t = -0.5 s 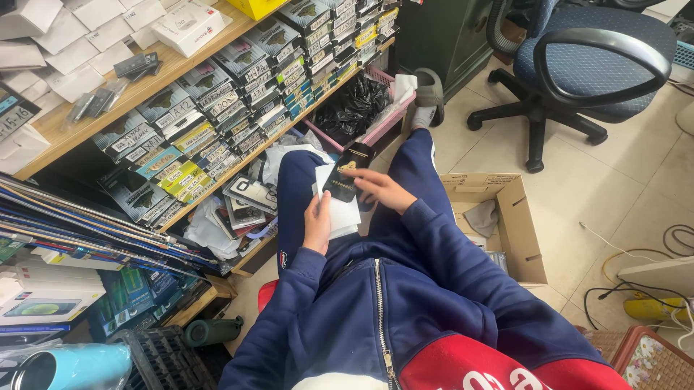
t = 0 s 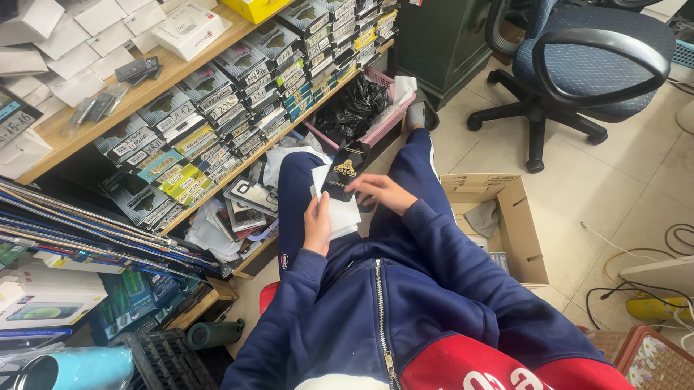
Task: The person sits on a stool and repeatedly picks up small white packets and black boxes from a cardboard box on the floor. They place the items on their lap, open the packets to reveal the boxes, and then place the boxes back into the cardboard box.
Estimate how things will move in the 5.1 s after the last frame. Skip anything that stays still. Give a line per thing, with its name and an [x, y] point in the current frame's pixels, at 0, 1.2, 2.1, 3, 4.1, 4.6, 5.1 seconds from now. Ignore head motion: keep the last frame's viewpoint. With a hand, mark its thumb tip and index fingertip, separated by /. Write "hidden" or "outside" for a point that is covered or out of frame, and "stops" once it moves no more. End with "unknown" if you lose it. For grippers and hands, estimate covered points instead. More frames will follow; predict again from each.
black screen protector with gold logo: [346, 171] [346, 172] [354, 174] stops
right hand: [354, 183]/[346, 187] [353, 188]/[346, 191] [350, 194]/[336, 188] [351, 192]/[338, 181] [361, 176]/[358, 156] [347, 201]/[334, 193] [367, 170]/[369, 149]

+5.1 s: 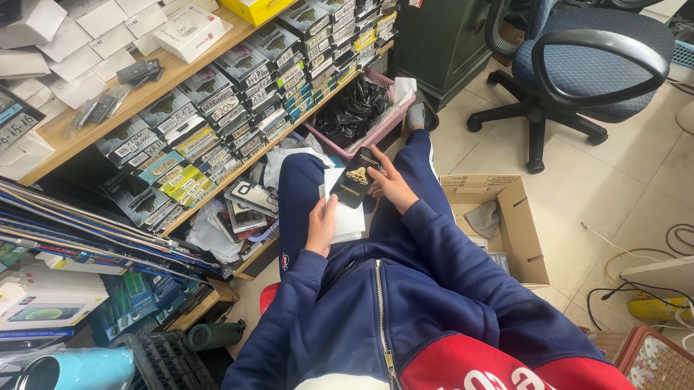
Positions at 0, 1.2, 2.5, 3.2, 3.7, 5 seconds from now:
black screen protector with gold logo: [357, 178] [359, 178] [357, 177] [357, 176] [354, 173] [375, 155]
left hand: [339, 196]/[340, 190] [340, 196]/[342, 191] [339, 195]/[341, 190] [338, 195]/[341, 190] [337, 193]/[338, 189] [347, 200]/[350, 200]
right hand: [368, 170]/[370, 149] [372, 167]/[376, 145] [349, 198]/[336, 192] [347, 202]/[335, 191] [369, 167]/[373, 156] [384, 156]/[382, 164]

